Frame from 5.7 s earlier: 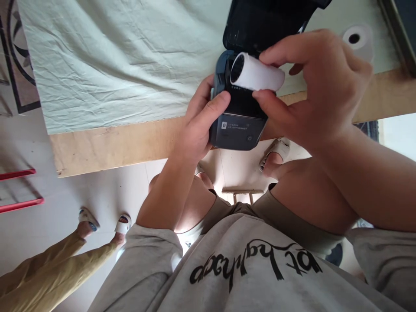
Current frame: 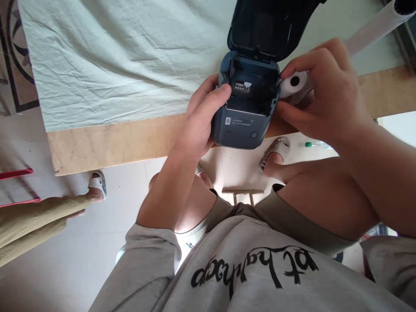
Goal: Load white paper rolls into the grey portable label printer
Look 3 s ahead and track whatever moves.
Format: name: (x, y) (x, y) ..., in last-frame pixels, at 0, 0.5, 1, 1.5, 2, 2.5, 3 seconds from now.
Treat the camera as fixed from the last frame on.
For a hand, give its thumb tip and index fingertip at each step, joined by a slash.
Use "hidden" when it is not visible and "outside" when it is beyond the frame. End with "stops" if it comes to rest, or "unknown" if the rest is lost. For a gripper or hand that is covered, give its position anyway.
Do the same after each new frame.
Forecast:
grey portable label printer: (246, 100) (245, 99) (246, 101) (244, 106) (249, 103) (251, 101) (255, 93)
thick white paper roll with small core: (296, 86) (294, 79) (273, 87) (250, 95) (250, 108) (248, 128) (250, 123)
left hand: (232, 81)/(237, 79) (231, 80)/(238, 81) (232, 81)/(241, 80) (232, 85)/(239, 77) (245, 121)/(240, 61) (245, 94)/(245, 70) (223, 74)/(255, 61)
right hand: (285, 105)/(284, 74) (290, 97)/(292, 62) unknown

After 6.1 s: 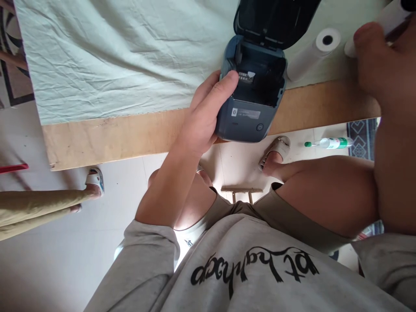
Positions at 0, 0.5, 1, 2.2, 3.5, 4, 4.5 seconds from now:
thin white paper roll with wide black core: hidden hidden (267, 62) (258, 115) (248, 118) (244, 116) (261, 84)
left hand: (231, 71)/(247, 80) (231, 71)/(247, 82) (237, 70)/(249, 74) (249, 98)/(245, 51) (227, 86)/(240, 94) (223, 76)/(238, 76) (239, 71)/(252, 67)

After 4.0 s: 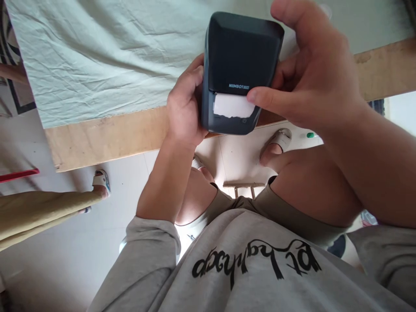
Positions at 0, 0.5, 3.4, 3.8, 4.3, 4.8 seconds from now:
grey portable label printer: (239, 74) (241, 76) (238, 80) (239, 82) (242, 81) (244, 75)
thin white paper roll with wide black core: (233, 106) (245, 71) (359, 2) stops
thick white paper roll with small core: (325, 12) hidden hidden (242, 68) (245, 84) (244, 108)
left hand: (207, 65)/(220, 63) (221, 58)/(235, 53) (222, 61)/(232, 57) (224, 60)/(238, 60) (237, 90)/(235, 35) (237, 93)/(232, 42)
right hand: (258, 99)/(277, 15) (299, 27)/(277, 23) unknown

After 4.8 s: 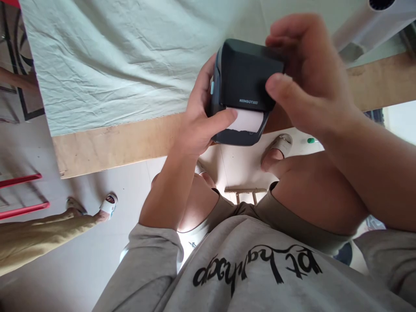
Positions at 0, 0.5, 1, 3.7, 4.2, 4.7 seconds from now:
grey portable label printer: (246, 90) (245, 92) (241, 89) (241, 96) stops
thin white paper roll with wide black core: (363, 24) (363, 24) (363, 24) (363, 24) (314, 53) (263, 66)
thick white paper roll with small core: (246, 120) (241, 118) (237, 114) (291, 51) stops
left hand: (240, 107)/(234, 61) (225, 72)/(245, 71) (209, 72)/(228, 88) (225, 73)/(237, 84) (228, 70)/(236, 88) (226, 75)/(236, 79)
right hand: (276, 88)/(276, 35) (258, 102)/(260, 46) (256, 116)/(261, 33) unknown

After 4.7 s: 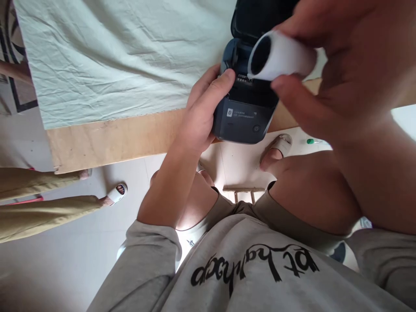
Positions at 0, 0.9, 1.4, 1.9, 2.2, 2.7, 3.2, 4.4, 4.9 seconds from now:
grey portable label printer: (247, 94) (251, 93) (250, 92) (254, 88) (250, 87) (247, 81) (249, 80) (245, 87) (246, 88)
thin white paper roll with wide black core: (282, 57) (250, 97) (253, 97) (248, 116) (247, 112) (244, 112) (242, 113) hidden hidden
left hand: (235, 68)/(245, 74) (247, 97)/(247, 68) (246, 109)/(246, 55) (250, 80)/(243, 66) (243, 79)/(242, 78) (217, 73)/(236, 78) (215, 71)/(233, 81) (226, 69)/(243, 80) (228, 65)/(242, 78)
right hand: (295, 73)/(293, 25) (338, 54)/outside unknown

